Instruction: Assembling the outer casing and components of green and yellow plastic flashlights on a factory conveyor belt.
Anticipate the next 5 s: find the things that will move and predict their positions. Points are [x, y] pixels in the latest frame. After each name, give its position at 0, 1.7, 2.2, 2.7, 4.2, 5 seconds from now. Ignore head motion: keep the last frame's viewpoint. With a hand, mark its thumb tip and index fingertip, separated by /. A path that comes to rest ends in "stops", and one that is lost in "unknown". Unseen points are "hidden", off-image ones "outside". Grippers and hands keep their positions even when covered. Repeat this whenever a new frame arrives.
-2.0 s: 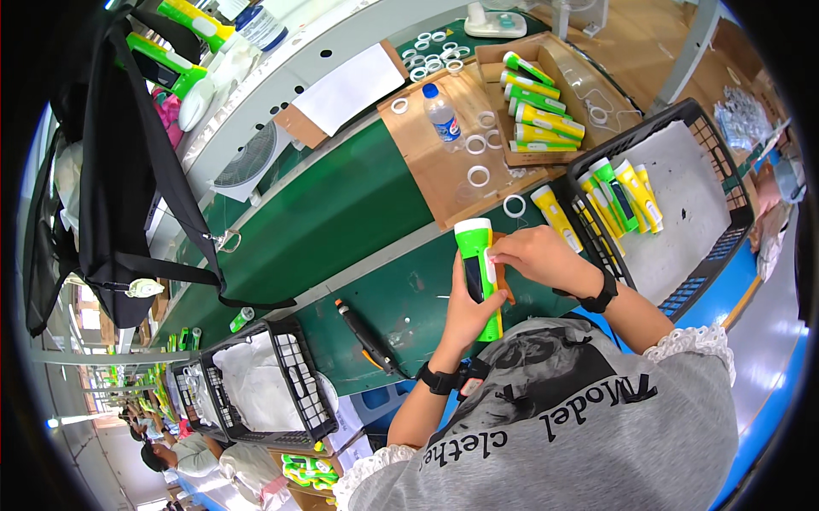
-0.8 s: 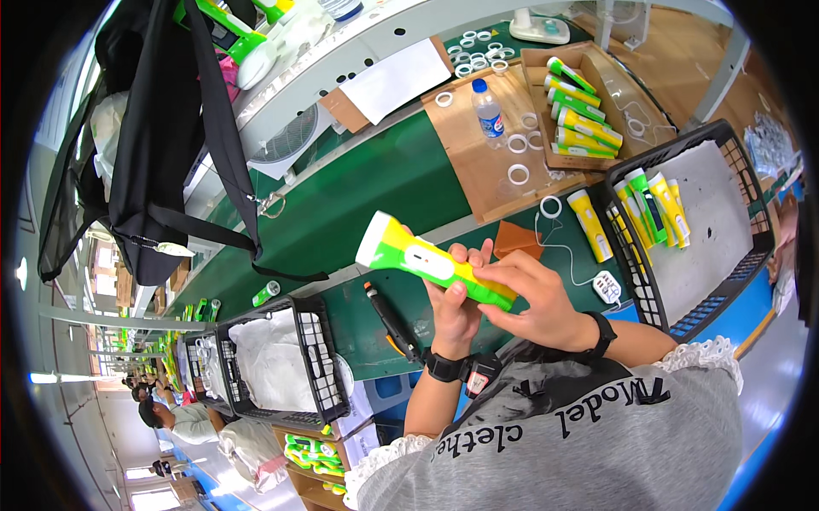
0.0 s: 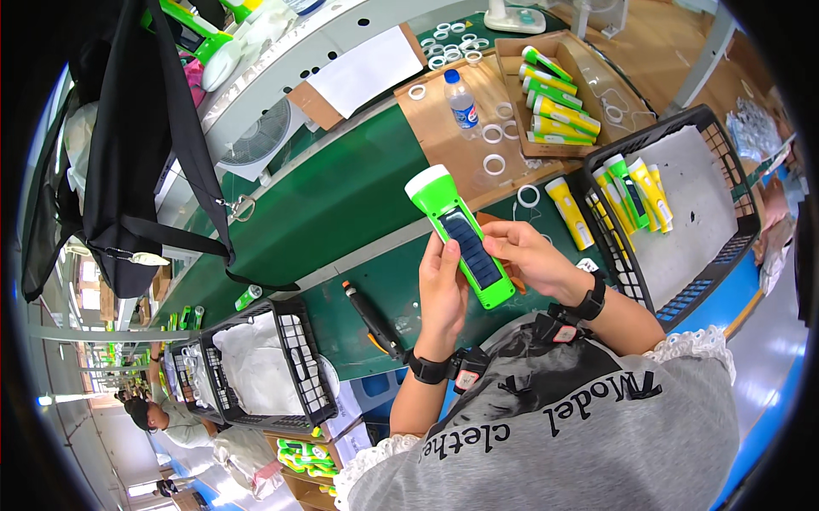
green and yellow flashlight: [461, 238] [679, 202] hidden hidden [625, 191] [625, 191]
green and yellow flashlight: [248, 296] [248, 296] [267, 257] [295, 206] [500, 270] [469, 285]
left hand: [450, 238]/[459, 215] [284, 282]/[282, 284] [269, 278]/[264, 281] [341, 205]/[335, 194] [500, 241]/[505, 240] [470, 255]/[477, 252]
right hand: [484, 238]/[468, 241] [667, 228]/[665, 214] [635, 172]/[640, 160] [568, 183]/[575, 166] [515, 312]/[517, 280] [487, 297]/[498, 269]

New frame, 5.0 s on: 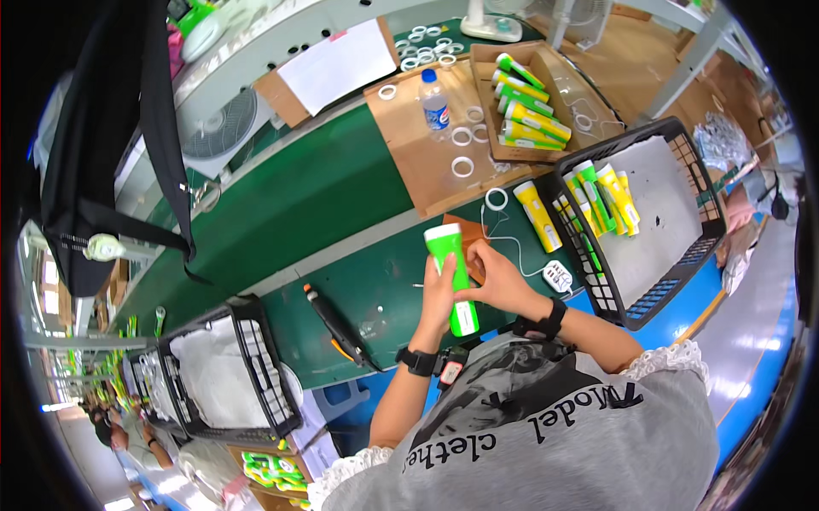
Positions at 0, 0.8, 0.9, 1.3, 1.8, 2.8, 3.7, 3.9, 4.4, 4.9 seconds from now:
green and yellow flashlight: [453, 280] [455, 262] [464, 259] [485, 252] [482, 254] [439, 267] [431, 269] [423, 265] [633, 204] [610, 195]
white charging cable: [514, 245] [468, 233] [471, 240] [495, 236] [499, 229] [497, 225] [503, 244] stops
left hand: [444, 253]/[449, 251] [460, 275]/[457, 249] [474, 281]/[461, 246] [501, 283]/[466, 227] [497, 285]/[459, 227] [448, 267]/[433, 245] [410, 266]/[427, 252] [423, 272]/[412, 254] [370, 327]/[344, 312] [356, 325]/[336, 320]
right hand: [460, 297]/[471, 267] [480, 237]/[466, 227] [482, 241]/[470, 232] [506, 242]/[498, 232] [509, 251]/[505, 239] [506, 225]/[506, 216] [466, 302]/[474, 276] [469, 298]/[470, 265] [611, 222]/[627, 208] [606, 201]/[612, 189]

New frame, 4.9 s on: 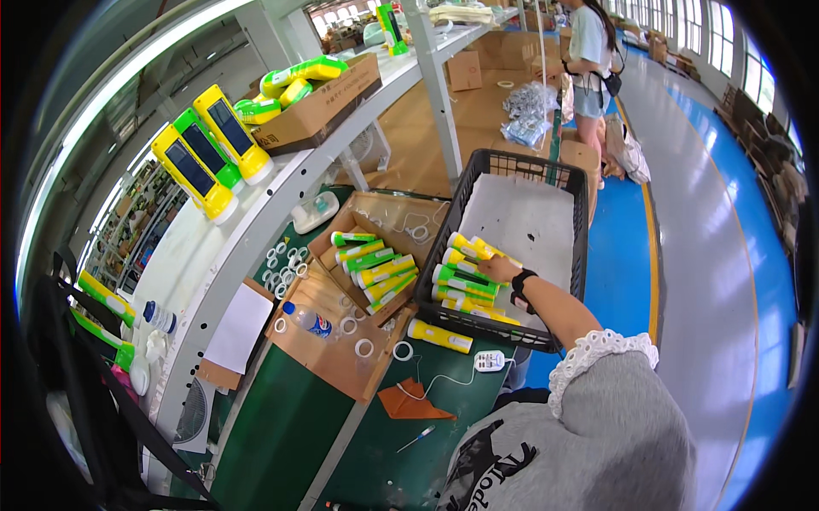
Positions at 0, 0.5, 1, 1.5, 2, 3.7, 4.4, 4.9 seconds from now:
left hand: [390, 506]/outside [414, 497]/[393, 498] [464, 499]/[444, 495] [470, 489]/[440, 488] [463, 489]/[432, 492] outside/[422, 507] [440, 505]/[427, 508] [433, 489]/[423, 492]
right hand: [483, 274]/[481, 261] [485, 260]/[482, 247] [480, 263]/[475, 246] [481, 263]/[476, 249] [481, 262]/[477, 248] [484, 223]/[480, 234] [479, 226]/[476, 240] [479, 254]/[484, 245]

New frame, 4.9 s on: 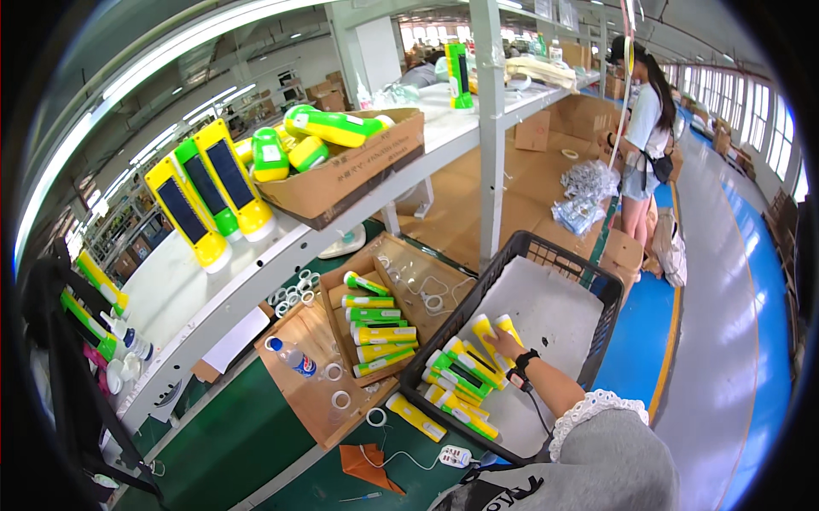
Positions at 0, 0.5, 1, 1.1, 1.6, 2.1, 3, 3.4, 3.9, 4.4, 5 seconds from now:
left hand: outside outside outside outside outside outside outside/[343, 510] outside outside outside outside
right hand: [485, 338]/[493, 328] [465, 336]/[468, 309] [402, 474]/[390, 453] [407, 482]/[395, 462] [419, 477]/[410, 462] [425, 472]/[414, 458] [417, 462]/[413, 447] [399, 445]/[393, 430] [400, 436]/[392, 424] outside outside

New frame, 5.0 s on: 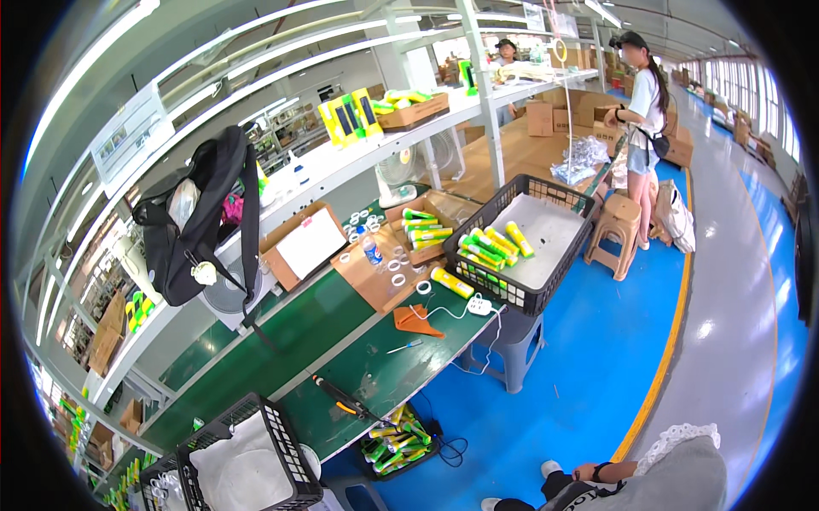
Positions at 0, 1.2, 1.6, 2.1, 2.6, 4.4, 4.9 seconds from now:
left hand: outside [506, 476]/[499, 473] [588, 433]/[583, 427] [574, 429]/[558, 428] [497, 429]/[498, 431] [503, 412]/[500, 407] outside
right hand: [570, 479]/[572, 478] [585, 418]/[577, 417] [532, 406]/[527, 411] [552, 392]/[547, 393] [526, 485]/[511, 461] [575, 394]/[557, 394] [629, 443]/[619, 439]

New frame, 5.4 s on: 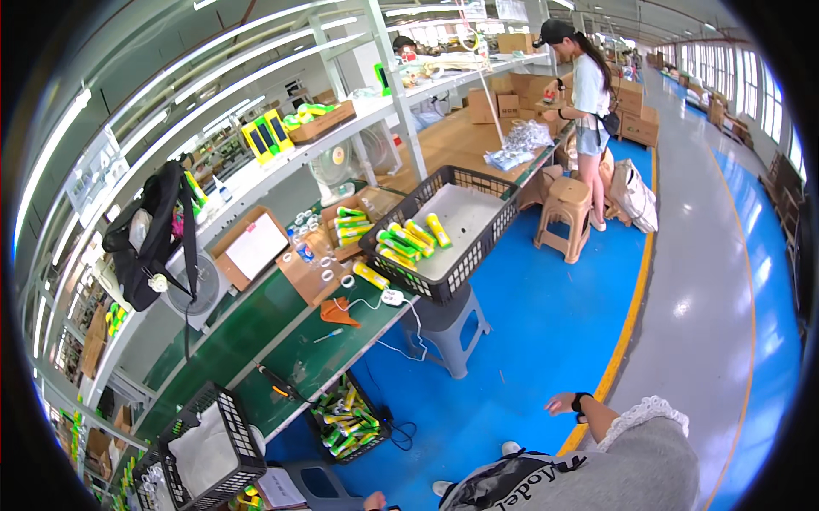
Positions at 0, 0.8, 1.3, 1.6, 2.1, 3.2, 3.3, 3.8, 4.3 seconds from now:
cream thermos bottle: [108, 281] [108, 281] [108, 281] [108, 281] [108, 281] [108, 281] [108, 281] [121, 266] [110, 337]
left hand: outside [419, 465]/[414, 459] [491, 447]/[483, 421] [475, 456]/[469, 439] [351, 463]/[344, 464] [281, 491]/[279, 492] [282, 502]/[282, 504] outside [190, 449]/[167, 441]
right hand: [552, 401]/[551, 403] [528, 450]/[528, 449] [477, 464]/[462, 461] [460, 468]/[449, 468] [354, 455]/[356, 450] [149, 328]/[145, 323] [127, 323]/[124, 311] [120, 281]/[128, 252] [124, 357]/[117, 333]

